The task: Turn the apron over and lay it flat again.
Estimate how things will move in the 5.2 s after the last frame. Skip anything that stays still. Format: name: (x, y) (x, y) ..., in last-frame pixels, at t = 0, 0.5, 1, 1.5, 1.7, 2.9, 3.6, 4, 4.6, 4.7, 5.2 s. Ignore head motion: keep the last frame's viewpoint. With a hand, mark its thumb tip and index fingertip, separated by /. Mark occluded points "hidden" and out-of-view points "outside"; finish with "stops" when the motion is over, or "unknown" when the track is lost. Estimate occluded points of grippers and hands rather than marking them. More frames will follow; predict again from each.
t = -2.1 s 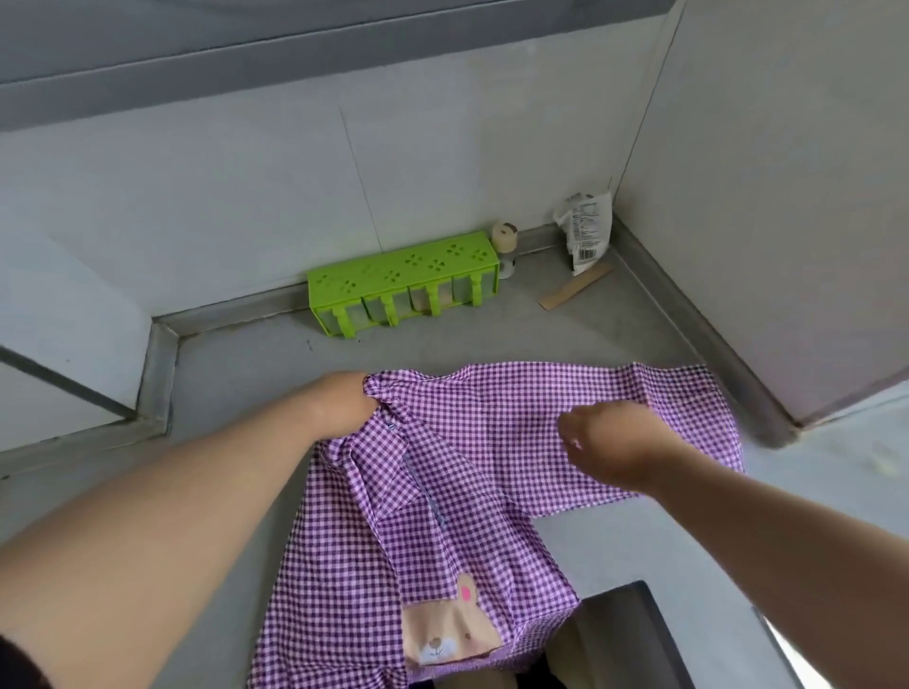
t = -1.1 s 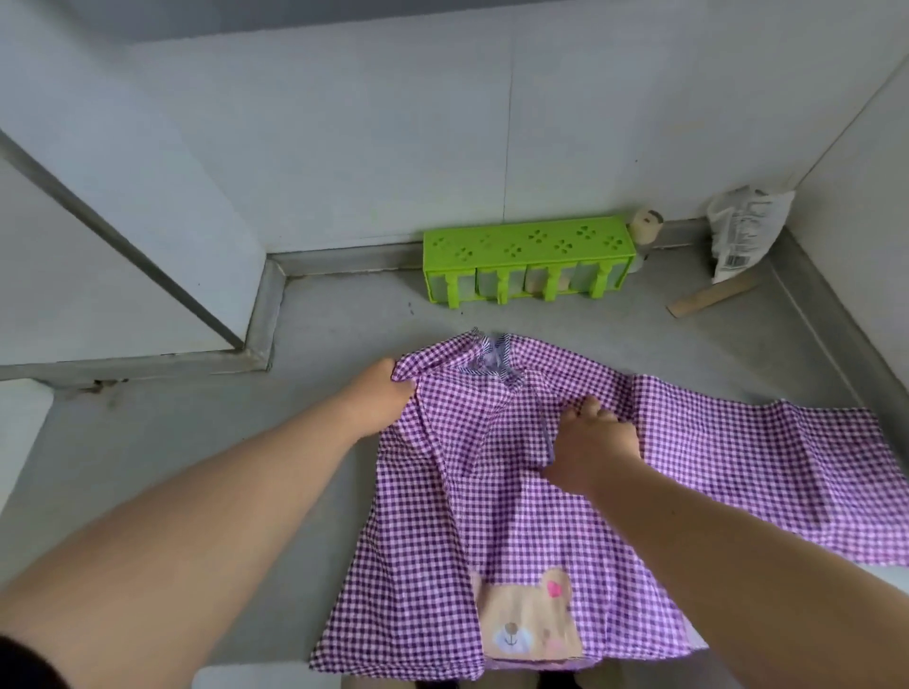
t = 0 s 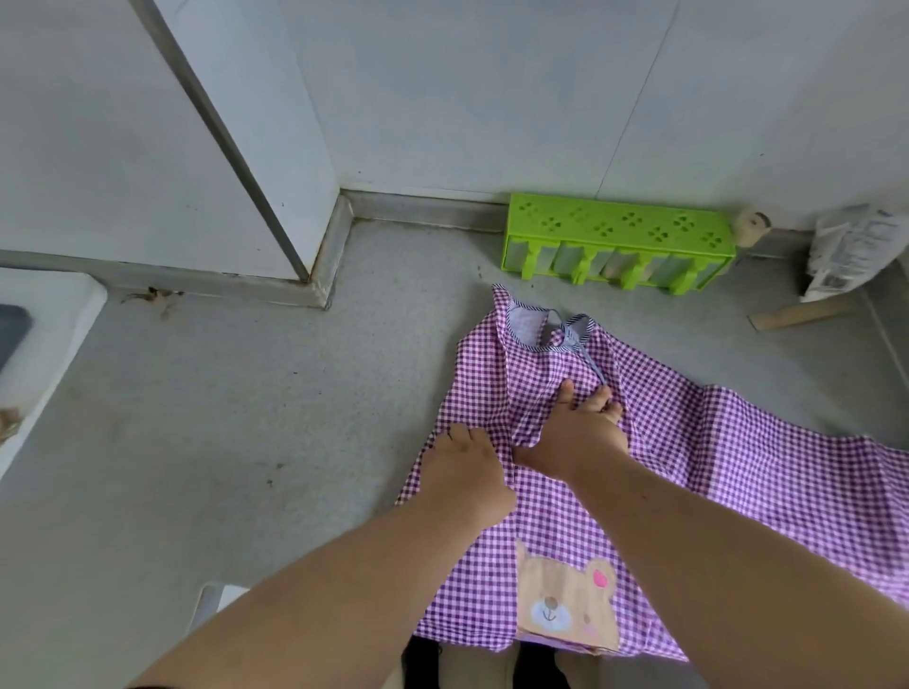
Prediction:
purple gingham apron with bear pocket: (561, 483) (563, 486) (536, 467) (536, 471) (532, 472) (512, 478) stops
left hand: (511, 483)/(471, 436) (490, 463)/(480, 452) (307, 381)/(309, 346) (387, 524)/(347, 506) (335, 457)/(270, 433) (326, 471)/(274, 429) (354, 472)/(318, 404) (390, 496)/(371, 501) (348, 489)/(356, 487) (363, 499)/(360, 497) (339, 575)/(342, 583)
right hand: (504, 450)/(574, 375) (486, 448)/(577, 377) (488, 451)/(579, 377) (485, 453)/(578, 377) (483, 452)/(575, 377) (494, 450)/(568, 377) (515, 475)/(569, 379) (526, 464)/(577, 387) (525, 542)/(571, 422) (525, 537)/(574, 419) (526, 527)/(578, 414)

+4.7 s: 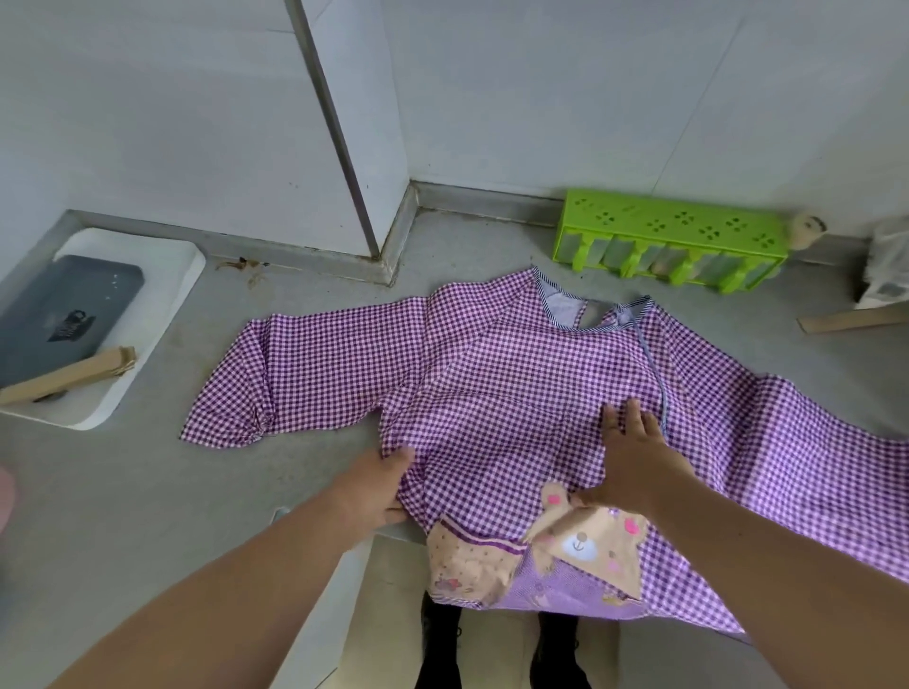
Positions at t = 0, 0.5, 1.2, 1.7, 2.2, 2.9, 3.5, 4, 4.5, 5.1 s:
purple gingham apron with bear pocket: (547, 440) (550, 441) (550, 443) (550, 439) (546, 442) (526, 428) (501, 440) (527, 447) (554, 449) (547, 455)
left hand: (418, 447)/(412, 449) (393, 511)/(394, 519) (439, 583)/(444, 546) (418, 540)/(396, 548) (371, 430)/(364, 403) (301, 388)/(257, 354) (370, 406)/(369, 364) (426, 500)/(426, 394) (459, 514)/(480, 406) (406, 477)/(365, 453)
right hand: (563, 498)/(614, 399) (564, 489)/(620, 395) (563, 478)/(623, 389) (567, 473)/(625, 386) (522, 440)/(562, 377) (511, 465)/(556, 370) (512, 483)/(537, 378) (590, 499)/(644, 418) (648, 511)/(673, 426) (591, 526)/(615, 418)

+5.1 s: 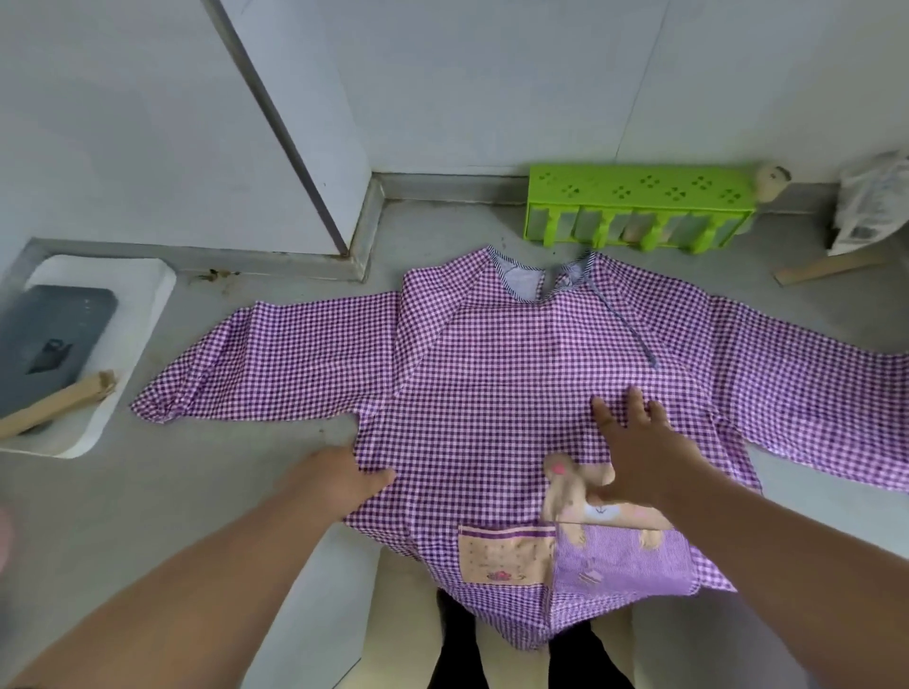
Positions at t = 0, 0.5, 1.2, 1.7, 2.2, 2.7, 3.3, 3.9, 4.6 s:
purple gingham apron with bear pocket: (533, 433) (529, 426) (549, 415) (547, 416) (561, 411) (568, 412) (544, 408) (548, 397) (553, 383)
left hand: (396, 470)/(356, 450) (375, 476)/(369, 482) (467, 501)/(468, 393) (472, 502)/(480, 391) (481, 463)/(479, 367) (486, 447)/(478, 362) (481, 411)/(496, 319) (500, 397)/(508, 308) (500, 395)/(512, 304)
right hand: (580, 498)/(597, 390) (579, 489)/(599, 383) (658, 492)/(699, 403) (783, 473)/(783, 451) (652, 462)/(672, 375) (648, 444)/(677, 365) (606, 340)/(629, 289) (568, 275)/(579, 281) (570, 247)/(570, 232)

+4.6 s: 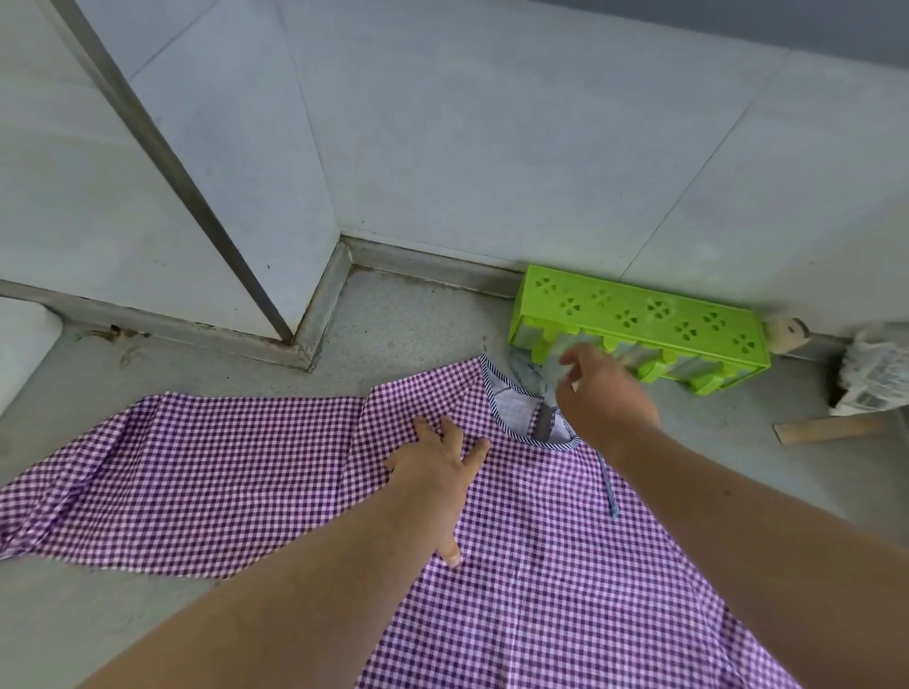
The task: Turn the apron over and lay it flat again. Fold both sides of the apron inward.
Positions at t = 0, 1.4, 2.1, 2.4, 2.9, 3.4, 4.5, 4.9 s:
purple gingham apron with bear pocket: (525, 554) (502, 565) (472, 560) (457, 561) (457, 563) (464, 593) (520, 586) (528, 586)
left hand: (458, 555)/(486, 430) (424, 518)/(426, 434) (212, 491)/(186, 447) (113, 499)/(78, 447) (101, 479)/(99, 486) (315, 412)/(312, 456) (413, 567)/(429, 491) (426, 562)/(434, 477)
right hand: (563, 379)/(564, 357) (434, 534)/(472, 427) (385, 535)/(425, 416) (382, 537)/(420, 415) (383, 534)/(421, 413) (470, 473)/(454, 424) (509, 565)/(544, 562) (604, 518)/(611, 510)

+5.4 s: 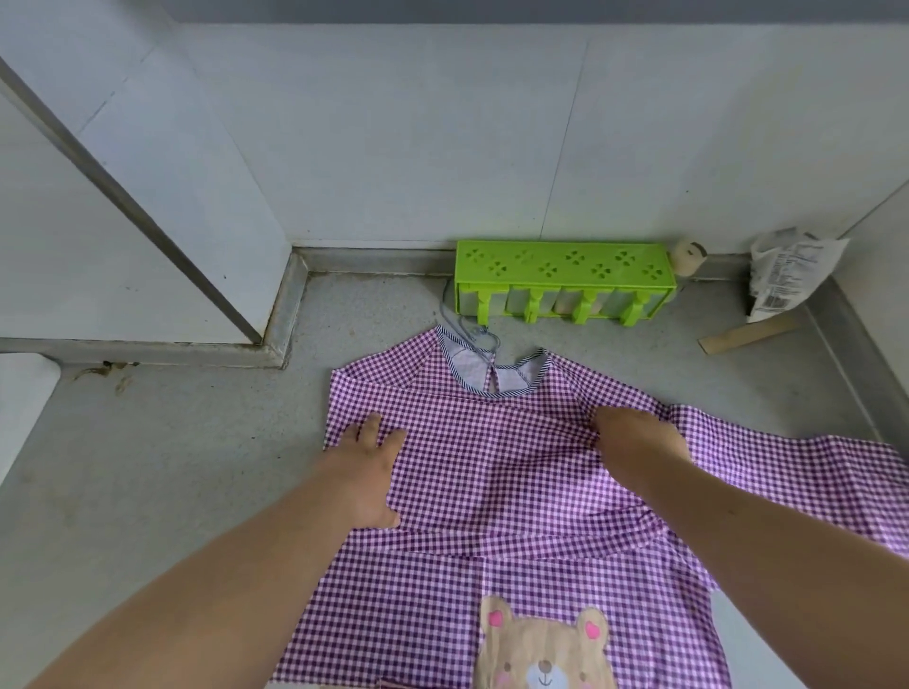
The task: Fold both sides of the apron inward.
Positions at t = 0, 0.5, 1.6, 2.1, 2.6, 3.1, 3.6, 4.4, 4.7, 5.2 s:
purple gingham apron with bear pocket: (504, 519) (505, 516) (511, 491) (531, 499) (538, 501) (539, 497) (546, 503) (499, 512) (497, 513) (480, 528)
left hand: (396, 517)/(400, 420) (406, 515)/(402, 413) (464, 491)/(483, 413) (512, 493)/(535, 445) (515, 499)/(565, 434) (526, 499)/(566, 431) (528, 499)/(537, 419) (386, 395)/(383, 405) (394, 407)/(400, 407) (343, 456)/(323, 469)
right hand: (618, 437)/(603, 426) (564, 462)/(562, 430) (553, 473)/(561, 388) (687, 482)/(704, 441) (837, 548)/(869, 546) (863, 526)/(846, 534) (655, 398)/(679, 419) (536, 502)/(534, 454) (534, 496)/(541, 429) (541, 511)/(549, 418)

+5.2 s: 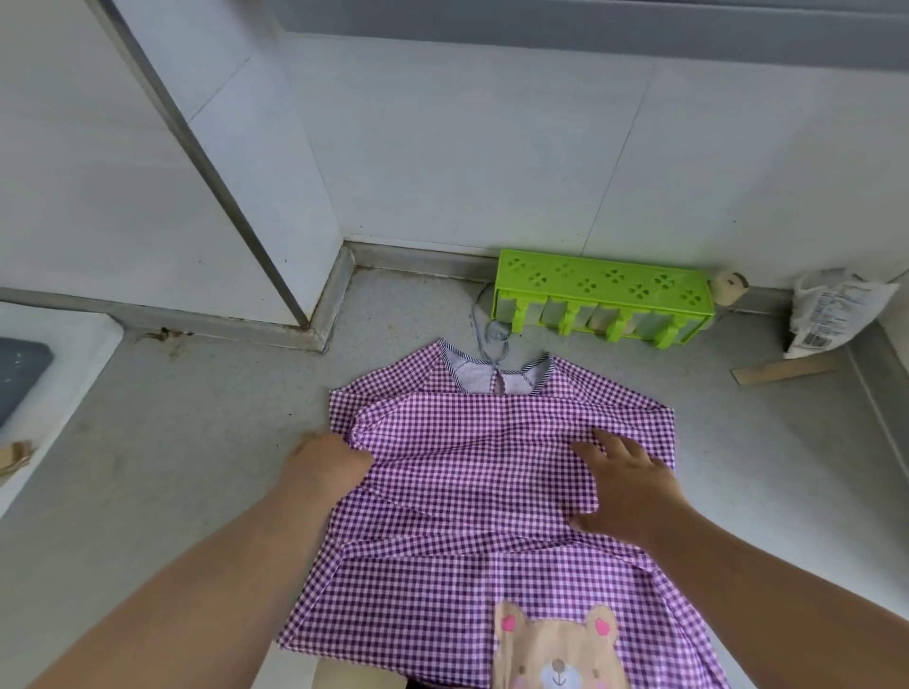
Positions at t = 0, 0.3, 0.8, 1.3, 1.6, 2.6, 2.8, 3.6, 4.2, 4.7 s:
purple gingham apron with bear pocket: (497, 526) (497, 525) (498, 527) (496, 521) (496, 519) (504, 491) stops
left hand: (373, 441)/(352, 452) (370, 439)/(357, 459) (362, 425)/(360, 444) (364, 431)/(375, 434) (360, 408)/(375, 405) (410, 481)/(422, 440) (413, 471)/(407, 455) (405, 466)/(419, 444) (395, 479)/(421, 443) (336, 562)/(299, 536)
right hand: (559, 516)/(575, 428) (561, 519)/(559, 437) (568, 533)/(548, 453) (571, 532)/(553, 456) (564, 543)/(560, 461) (573, 497)/(558, 411) (569, 499)/(541, 432) (559, 526)/(531, 450) (473, 575)/(458, 485) (481, 566)/(461, 476)

